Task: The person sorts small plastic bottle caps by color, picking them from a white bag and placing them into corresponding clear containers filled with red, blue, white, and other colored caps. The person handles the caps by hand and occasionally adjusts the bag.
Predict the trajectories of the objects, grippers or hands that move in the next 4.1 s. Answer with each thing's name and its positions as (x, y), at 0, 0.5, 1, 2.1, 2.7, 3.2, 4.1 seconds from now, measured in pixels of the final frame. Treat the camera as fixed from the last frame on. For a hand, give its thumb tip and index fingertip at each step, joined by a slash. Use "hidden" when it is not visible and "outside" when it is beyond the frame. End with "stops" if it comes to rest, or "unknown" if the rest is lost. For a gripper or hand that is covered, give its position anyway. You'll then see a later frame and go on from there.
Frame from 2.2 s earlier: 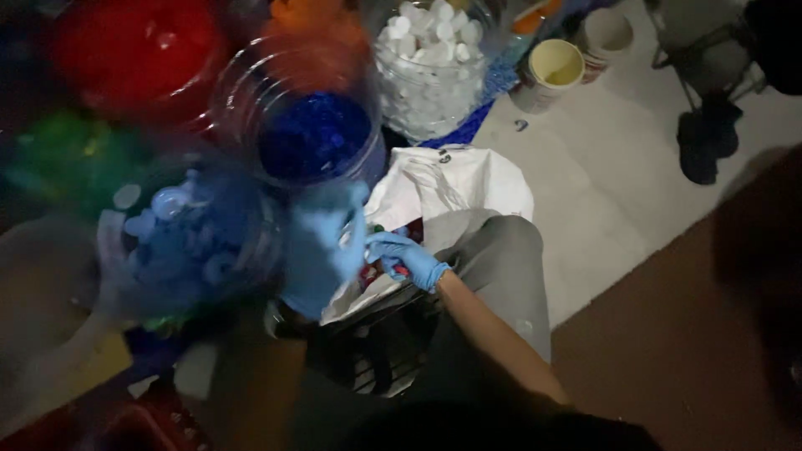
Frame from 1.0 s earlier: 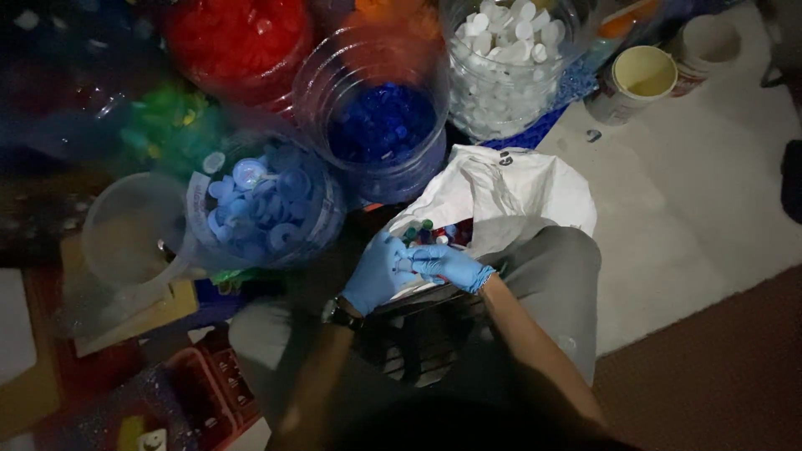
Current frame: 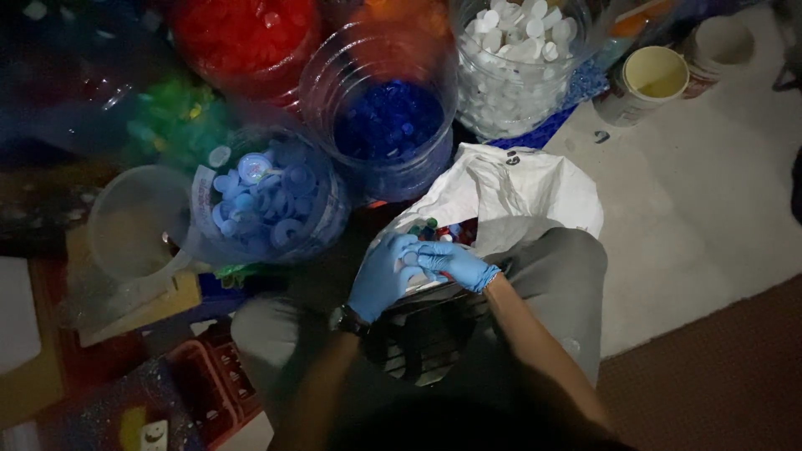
left hand: (423, 257)/(416, 257) (424, 263)/(412, 257) (419, 259)/(414, 256) (415, 264)/(412, 264) (417, 280)/(420, 247) (406, 280)/(418, 243) (413, 278)/(420, 249)
right hand: (415, 256)/(408, 251) (416, 258)/(410, 259) (419, 257)/(409, 248) (422, 261)/(414, 254) (414, 265)/(407, 255) (415, 273)/(408, 260) (417, 275)/(413, 265)

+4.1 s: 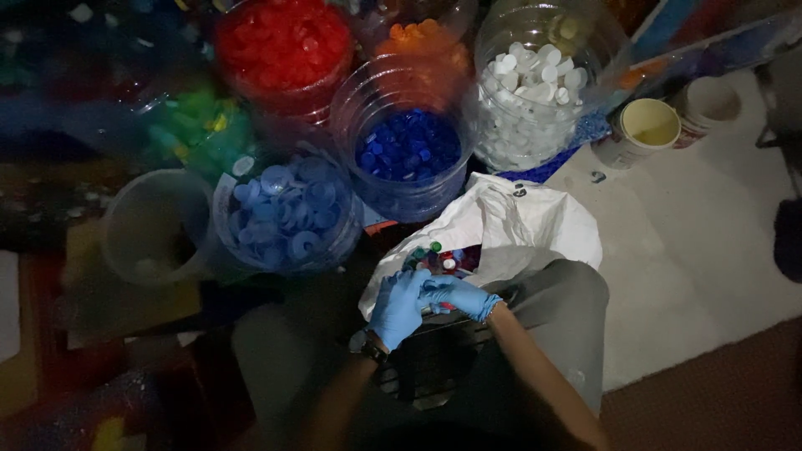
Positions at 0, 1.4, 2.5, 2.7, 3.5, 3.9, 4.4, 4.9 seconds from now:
red bottle cap with pale liner: hidden hidden (246, 44) (242, 65) (409, 291) (398, 289) (401, 293) (412, 289)
left hand: (421, 298)/(429, 269) (408, 269)/(406, 262) (418, 280)/(418, 286) (421, 284)/(424, 286) (414, 287)/(415, 268) (407, 282)/(415, 275) (409, 276)/(415, 268) (417, 280)/(424, 274)
right hand: (422, 296)/(418, 285) (334, 210)/(325, 212) (250, 38)/(239, 37) (249, 83)/(229, 57) (400, 301)/(390, 278) (401, 303)/(392, 287) (396, 291)/(396, 289) (405, 290)/(402, 284)

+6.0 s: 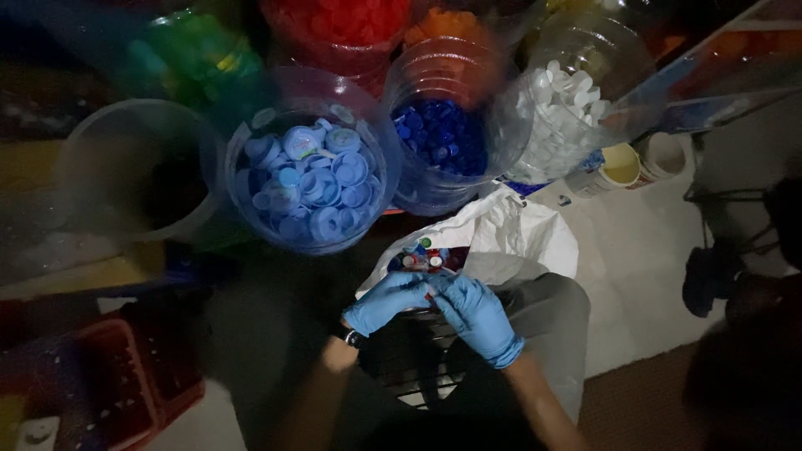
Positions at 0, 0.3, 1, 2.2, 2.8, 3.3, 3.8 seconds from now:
white woven bag: (489, 241) (489, 241) (489, 241) (489, 241) (470, 254) (490, 209) (497, 227)
red bottle cap with pale liner: (430, 294) (432, 288) (428, 280) outside hidden hidden hidden
left hand: (444, 283)/(447, 288) (441, 288)/(443, 285) (435, 276)/(435, 266) (405, 269)/(415, 265) (384, 274)/(384, 273) (399, 236)/(397, 252) (391, 251)/(404, 241)
right hand: (439, 299)/(435, 289) (440, 288)/(440, 289) (629, 108)/(626, 114) outside (447, 251)/(437, 252) (420, 262)/(420, 258) (399, 234)/(397, 242)

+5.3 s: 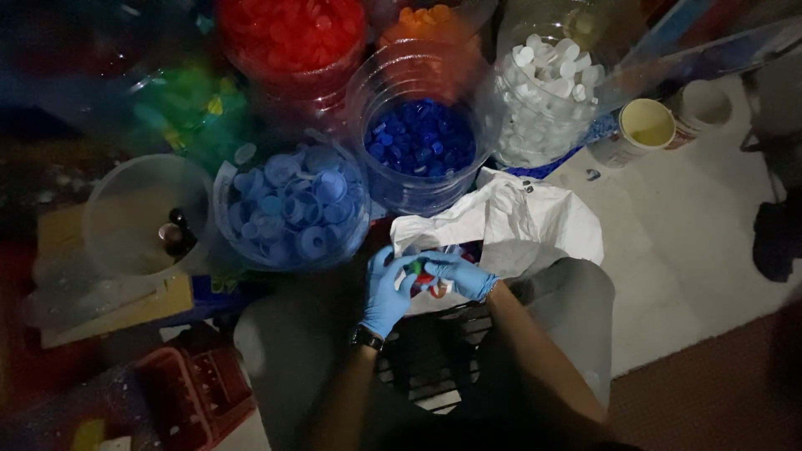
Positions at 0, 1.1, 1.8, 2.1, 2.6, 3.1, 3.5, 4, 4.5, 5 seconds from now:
white woven bag: (504, 232) (504, 232) (504, 232) (504, 232) (504, 232) (479, 250) (467, 248) (485, 242) (481, 238) (481, 234)
dark blue bottle cap: hidden hidden hidden hidden (438, 253) (452, 202) hidden hidden hidden hidden
left hand: (414, 274)/(411, 259) (333, 244)/(337, 224) (340, 244)/(337, 228) (353, 268)/(352, 257) (355, 277)/(364, 270) (366, 278)/(376, 273) (370, 277)/(371, 268) (375, 291)/(372, 286) (375, 281)/(372, 291) (376, 277)/(373, 288)
right hand: (418, 266)/(410, 256) (435, 245)/(426, 249) (447, 255)/(443, 251) (443, 254)/(440, 248) (439, 248)/(438, 246) (458, 193)/(447, 191) (455, 104)/(458, 117) (580, 51)/(584, 45) (400, 266)/(401, 255) (413, 260)/(409, 256)

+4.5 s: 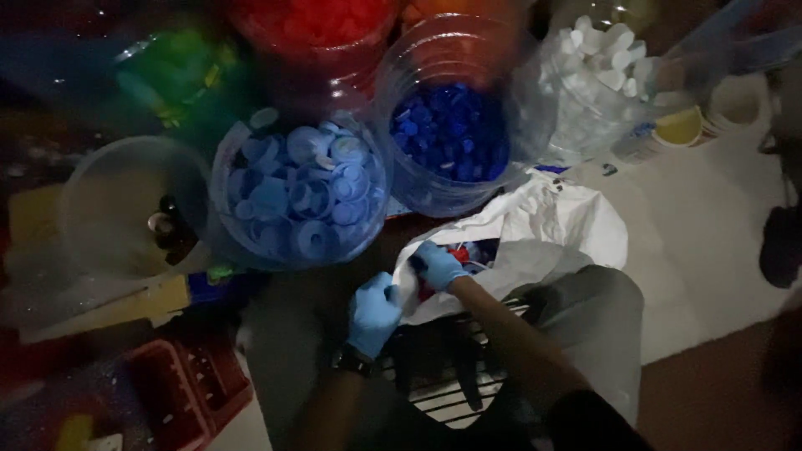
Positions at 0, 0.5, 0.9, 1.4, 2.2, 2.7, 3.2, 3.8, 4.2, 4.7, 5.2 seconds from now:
white woven bag: (514, 244) (515, 241) (515, 239) (512, 245) (494, 262) (514, 240) (517, 236) (491, 250) (505, 248) (524, 238) (524, 238)
dark blue bottle caps: hidden (429, 259) (461, 259) (673, 43) hidden hidden hidden hidden hidden hidden hidden
left hand: (391, 282)/(388, 292) (392, 277)/(388, 288) (391, 279)/(390, 286) (393, 284)/(387, 294) (395, 282)/(389, 290) (401, 278)/(394, 289) (394, 278)/(391, 280) (390, 278)/(389, 277) (394, 279)/(393, 279) (407, 282)/(402, 291) (414, 277)/(398, 296)
right hand: (413, 260)/(413, 248) (429, 257)/(424, 252) (474, 264)/(467, 243) (669, 42)/(667, 29) (508, 177)/(492, 177) (415, 266)/(417, 259) (429, 266)/(419, 258) (524, 115)/(528, 66) (511, 221)/(500, 224) (446, 249)/(444, 242) (445, 261)/(442, 256)

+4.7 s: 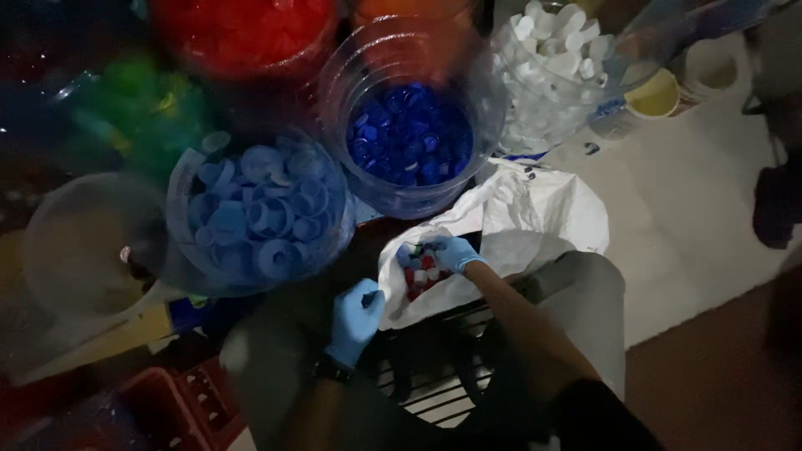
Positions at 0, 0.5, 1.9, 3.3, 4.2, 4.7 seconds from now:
white woven bag: (499, 234) (496, 236) (499, 234) (503, 233) (541, 243) (541, 243)
handful of mixed bottle caps: hidden hidden (407, 264) (428, 271) (451, 272) (445, 279)
left hand: (385, 291)/(380, 301) (387, 287)/(373, 308) (389, 289)/(383, 292) (380, 288)/(380, 293) (474, 289)/(469, 275) (473, 280)/(463, 286)
right hand: (429, 250)/(427, 244) (429, 263)/(426, 258) (401, 265)/(405, 259) (439, 257)/(435, 263) (450, 246)/(449, 258) (442, 235)/(434, 243)

